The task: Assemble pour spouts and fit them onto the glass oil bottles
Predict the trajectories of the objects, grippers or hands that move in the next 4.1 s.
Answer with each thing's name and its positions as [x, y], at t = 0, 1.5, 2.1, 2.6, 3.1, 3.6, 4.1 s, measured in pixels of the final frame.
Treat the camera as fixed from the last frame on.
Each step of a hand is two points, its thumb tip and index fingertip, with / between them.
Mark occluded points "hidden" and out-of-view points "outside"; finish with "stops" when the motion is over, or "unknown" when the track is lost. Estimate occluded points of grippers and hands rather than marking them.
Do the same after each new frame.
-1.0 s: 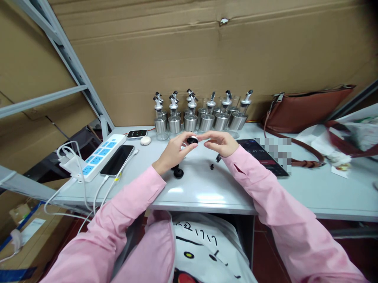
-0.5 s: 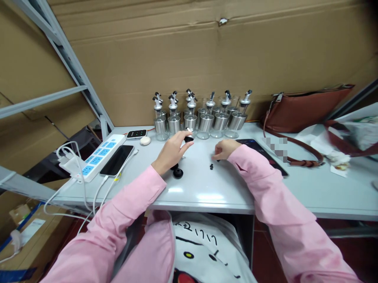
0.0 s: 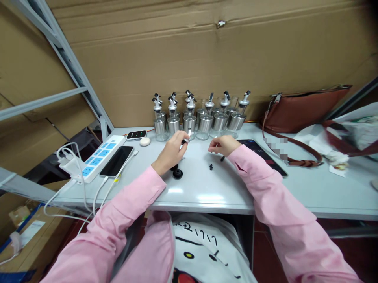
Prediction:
silver pour spout with black stopper: [187, 138] [188, 144] [182, 136] [190, 144] [189, 142] [188, 143] [187, 147]
black spout lever cap: [214, 148] [194, 142] [200, 140] [195, 144] [196, 142] [195, 143] [194, 145]
left hand: [185, 143]/[190, 141] [192, 148]/[188, 147] [184, 138]/[187, 134] [192, 145]/[195, 143] [191, 144]/[194, 142] [191, 148]/[195, 137] [192, 149]/[198, 141]
right hand: [208, 150]/[210, 152] [195, 147]/[198, 143] [203, 139]/[206, 134] [198, 144]/[200, 140] [198, 141]/[200, 140] [197, 144]/[197, 140] [196, 146]/[200, 144]

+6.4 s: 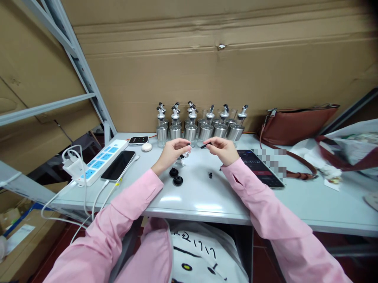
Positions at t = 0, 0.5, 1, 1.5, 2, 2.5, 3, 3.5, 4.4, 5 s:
silver pour spout with black stopper: [184, 153] [187, 156] [190, 160] [189, 159] [189, 157] [189, 154] [191, 152] [207, 139] [234, 132] [236, 136]
black spout lever cap: [205, 145] [196, 154] [196, 155] [194, 149] [194, 148] [192, 145] [191, 145] hidden hidden hidden
left hand: [192, 148]/[190, 144] [195, 153]/[191, 144] [198, 159]/[195, 148] [197, 152]/[194, 147] [196, 149]/[190, 147] [192, 147]/[187, 145] [194, 147]/[188, 146] [198, 117]/[202, 111] [205, 106]/[207, 106] [219, 80]/[223, 73]
right hand: [206, 146]/[204, 145] [196, 154]/[197, 152] [195, 155]/[196, 153] [192, 155]/[190, 146] [191, 157]/[193, 150] [188, 159]/[192, 150] [188, 160]/[194, 148] [204, 144]/[205, 140] [230, 131]/[232, 128] [230, 135]/[232, 132]

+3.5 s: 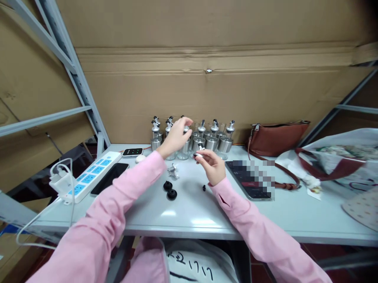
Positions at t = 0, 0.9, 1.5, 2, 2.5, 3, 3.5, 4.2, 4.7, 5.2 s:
silver pour spout with black stopper: [199, 153] [223, 145] [226, 150] [217, 151] [209, 149] [195, 154] [196, 157] [195, 161] [197, 152] [208, 137]
black spout lever cap: hidden hidden hidden hidden [213, 143] [197, 144] [198, 148] [197, 152] [198, 144] [209, 131]
steel-sleeved glass oil bottle: hidden hidden [217, 140] [196, 186] [192, 183] [190, 184] [190, 186] [189, 187] [189, 176] [200, 158]
left hand: [190, 131]/[193, 126] [197, 120]/[198, 120] [205, 105]/[208, 99] [196, 167]/[200, 163] [199, 174]/[192, 154] [201, 176]/[192, 152] [201, 177]/[196, 152] [200, 176]/[194, 159] [194, 166]/[192, 149] [172, 151]/[174, 147]
right hand: [196, 157]/[197, 153] [219, 146]/[221, 143] [219, 149]/[221, 146] [215, 153]/[218, 148] [212, 156]/[208, 147] [199, 161]/[196, 153] [200, 168]/[196, 156] [200, 167]/[193, 161] [201, 160]/[197, 151] [207, 145]/[207, 141]

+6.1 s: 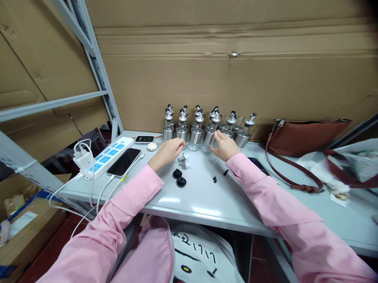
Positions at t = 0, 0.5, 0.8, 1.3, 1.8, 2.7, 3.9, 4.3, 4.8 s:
silver-white spout body: [183, 161] [187, 162] [189, 166] [199, 158] [203, 159] [202, 159] [202, 159] stops
small black spout tip: [214, 181] [214, 181] [214, 181] [214, 181] [214, 181] [214, 181] [208, 152] [206, 152] [210, 154]
left hand: [181, 146]/[185, 147] [189, 162]/[181, 165] [186, 166]/[184, 166] [193, 162]/[194, 163] [195, 162]/[194, 164] [195, 161]/[193, 165] [197, 162]/[194, 164] stops
right hand: [211, 147]/[214, 133] [218, 143]/[217, 136] [224, 143]/[220, 141] [201, 158]/[198, 154] [205, 157]/[202, 154] [213, 177]/[211, 176] [206, 155]/[206, 152] [206, 156]/[204, 152] [210, 151]/[209, 162]

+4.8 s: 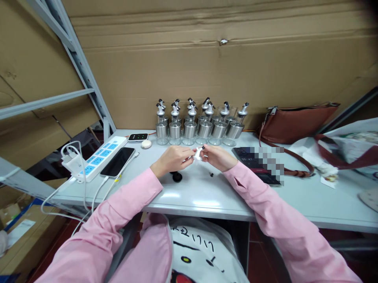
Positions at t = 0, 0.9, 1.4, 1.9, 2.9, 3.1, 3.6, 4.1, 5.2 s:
silver-white spout body: [198, 153] [199, 154] [198, 155] [201, 149] [202, 148] [202, 152] [201, 152] [202, 153] [204, 145]
small black spout tip: [203, 147] [202, 147] [202, 148] [205, 144] [206, 143] hidden hidden hidden [209, 141]
round black spout stopper: [173, 170] [173, 170] [173, 170] [173, 170] [191, 150] [194, 149] [194, 147] [195, 149] [197, 149]
left hand: [192, 156]/[191, 158] [191, 156]/[190, 159] [192, 156]/[190, 161] [188, 158]/[184, 159] [184, 152]/[188, 154] [188, 152]/[192, 154] [190, 152]/[194, 148] [192, 154]/[193, 150] [193, 154]/[194, 152]
right hand: [203, 144]/[203, 155] [204, 149]/[198, 149] [203, 149]/[202, 149] [201, 147]/[200, 149] [202, 147]/[200, 148] [202, 148]/[200, 150] [202, 150]/[198, 147] [203, 151]/[199, 149] [203, 145]/[202, 146]

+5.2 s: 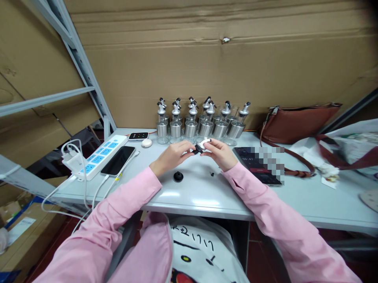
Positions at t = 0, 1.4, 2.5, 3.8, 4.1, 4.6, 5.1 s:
silver-white spout body: [204, 145] [204, 147] [198, 146] hidden hidden [196, 158] [196, 146]
round black spout stopper: [198, 149] [197, 150] [195, 149] [195, 157] [196, 156] [194, 153] [196, 152]
left hand: [194, 154]/[195, 152] [196, 153]/[201, 145] [197, 154]/[194, 147] [192, 160]/[187, 162] [192, 160]/[189, 162] [192, 157]/[189, 158] [199, 159]/[199, 152]
right hand: [204, 144]/[203, 145] [202, 147]/[202, 150] [198, 153]/[198, 146] [197, 163]/[201, 156] [198, 162]/[203, 156] [196, 158]/[197, 151] [199, 158]/[202, 152]

